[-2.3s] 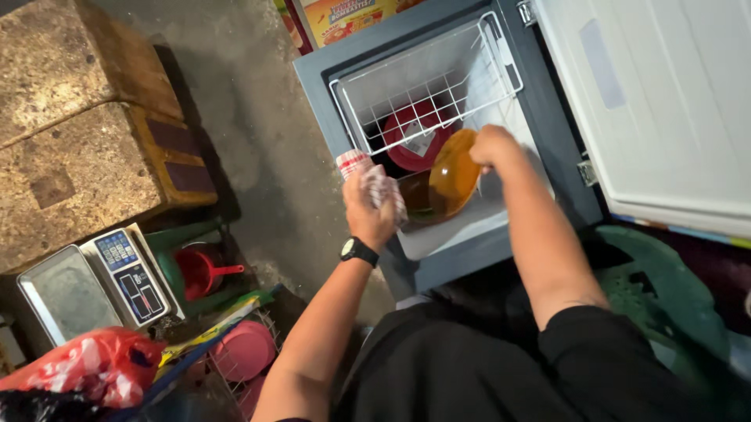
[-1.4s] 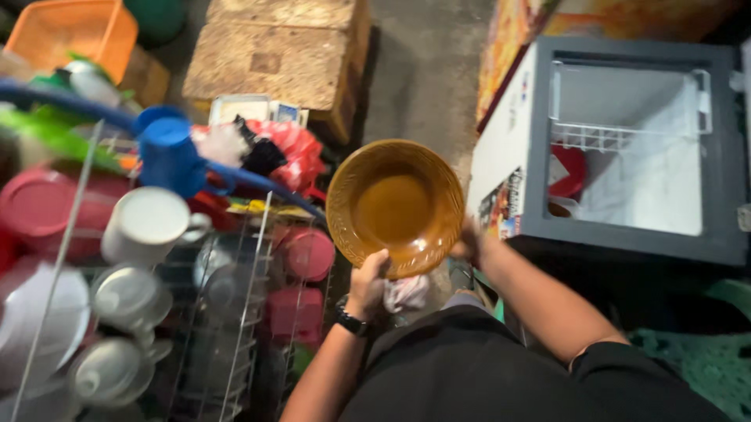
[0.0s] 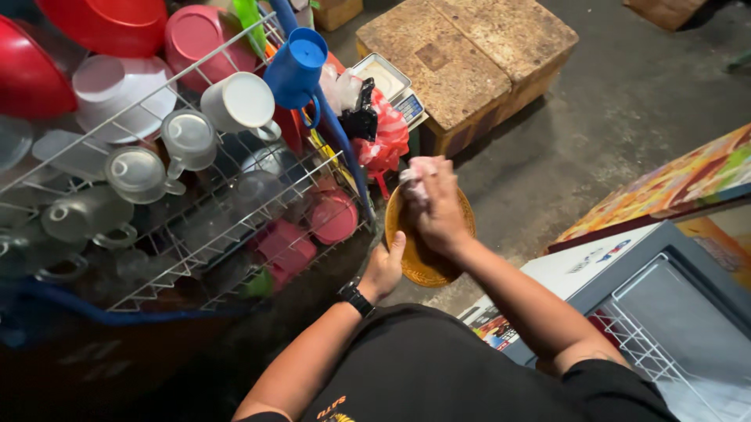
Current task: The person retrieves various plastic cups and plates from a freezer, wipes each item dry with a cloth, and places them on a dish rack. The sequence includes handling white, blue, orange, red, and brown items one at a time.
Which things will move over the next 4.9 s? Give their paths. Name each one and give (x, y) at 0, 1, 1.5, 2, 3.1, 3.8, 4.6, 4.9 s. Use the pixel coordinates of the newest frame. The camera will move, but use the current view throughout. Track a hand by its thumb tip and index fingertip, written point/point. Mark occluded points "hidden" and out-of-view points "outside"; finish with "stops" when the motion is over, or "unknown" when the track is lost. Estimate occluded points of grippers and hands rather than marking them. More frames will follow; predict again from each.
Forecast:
brown ceramic plate: (428, 234) (394, 224) (362, 224) (342, 209) (343, 229) (336, 226) (353, 232) (352, 217)
red and white checked cloth: (420, 178) (394, 174) (427, 202) (379, 216) (364, 252) (373, 232) (383, 189) (343, 233)
left hand: (397, 232)/(404, 224) (367, 231)/(378, 239) (319, 247)/(332, 233) (321, 230)/(326, 215) (287, 234)/(317, 221) (279, 229)/(307, 214) (301, 228)/(328, 217) (308, 224)/(335, 223)
right hand: (415, 203)/(418, 169) (392, 195)/(391, 162) (419, 196)/(409, 180) (379, 225)/(370, 214) (370, 271)/(359, 254) (375, 249)/(367, 229) (385, 195)/(375, 186) (346, 272)/(326, 247)

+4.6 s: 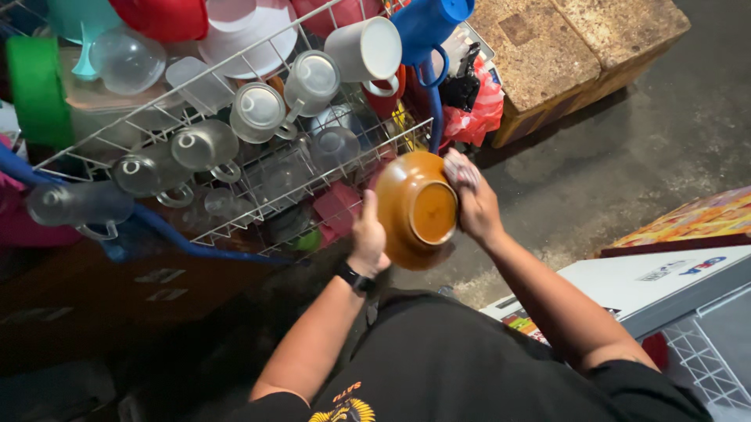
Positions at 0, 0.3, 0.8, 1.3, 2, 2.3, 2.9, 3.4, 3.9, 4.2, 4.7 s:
brown ceramic plate: (417, 209) (415, 193) (398, 190) (417, 216) (402, 192) (428, 205) (398, 200) (412, 214) (393, 181) (391, 158) (348, 94)
red and white checked cloth: (460, 171) (413, 207) (448, 184) (438, 168) (459, 227) (472, 256) (437, 229) (451, 281) (404, 260) (377, 267) (339, 239)
left hand: (366, 193)/(392, 188) (370, 190)/(396, 195) (351, 181)/(370, 179) (389, 199)/(409, 204) (337, 181)/(358, 173) (362, 186)/(377, 182) (364, 201)/(378, 191) (354, 204)/(381, 195) (403, 252)/(395, 255) (362, 259)/(363, 254) (326, 242)/(326, 232)
right hand: (461, 178)/(452, 166) (406, 247)/(394, 218) (441, 192)/(441, 175) (437, 176)/(433, 167) (470, 192)/(450, 192) (465, 202)/(447, 186) (431, 262)/(433, 231) (444, 224)/(432, 232) (411, 204)/(402, 210) (416, 167)/(409, 171) (358, 92)/(357, 94)

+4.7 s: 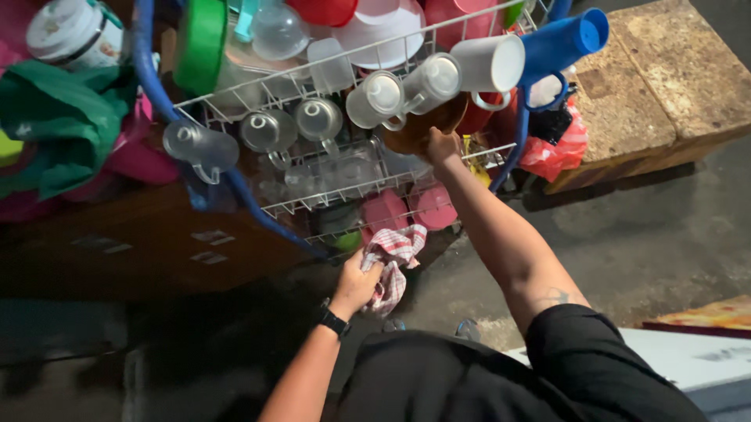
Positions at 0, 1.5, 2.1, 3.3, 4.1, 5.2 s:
red and white checked cloth: (392, 263) (373, 180) (393, 193) (648, 390) outside outside
left hand: (380, 264)/(380, 254) (354, 199)/(365, 175) (367, 209)/(380, 186) (644, 398)/(669, 376) outside outside
right hand: (431, 126)/(428, 127) (418, 78)/(424, 69) (427, 120)/(435, 111) (604, 371)/(600, 352) outside outside

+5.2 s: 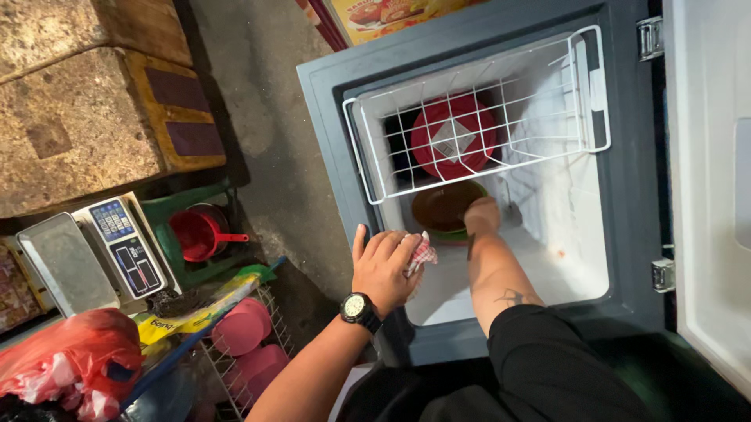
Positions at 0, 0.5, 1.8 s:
red and white checked cloth: (421, 253) (419, 255) outside
brown ceramic plate: (447, 206) (451, 209) (323, 402)
left hand: (419, 263)/(418, 237) (416, 268)/(417, 239) outside/(269, 417)
right hand: (475, 200)/(481, 202) (475, 210)/(480, 209) (354, 411)/(339, 398)

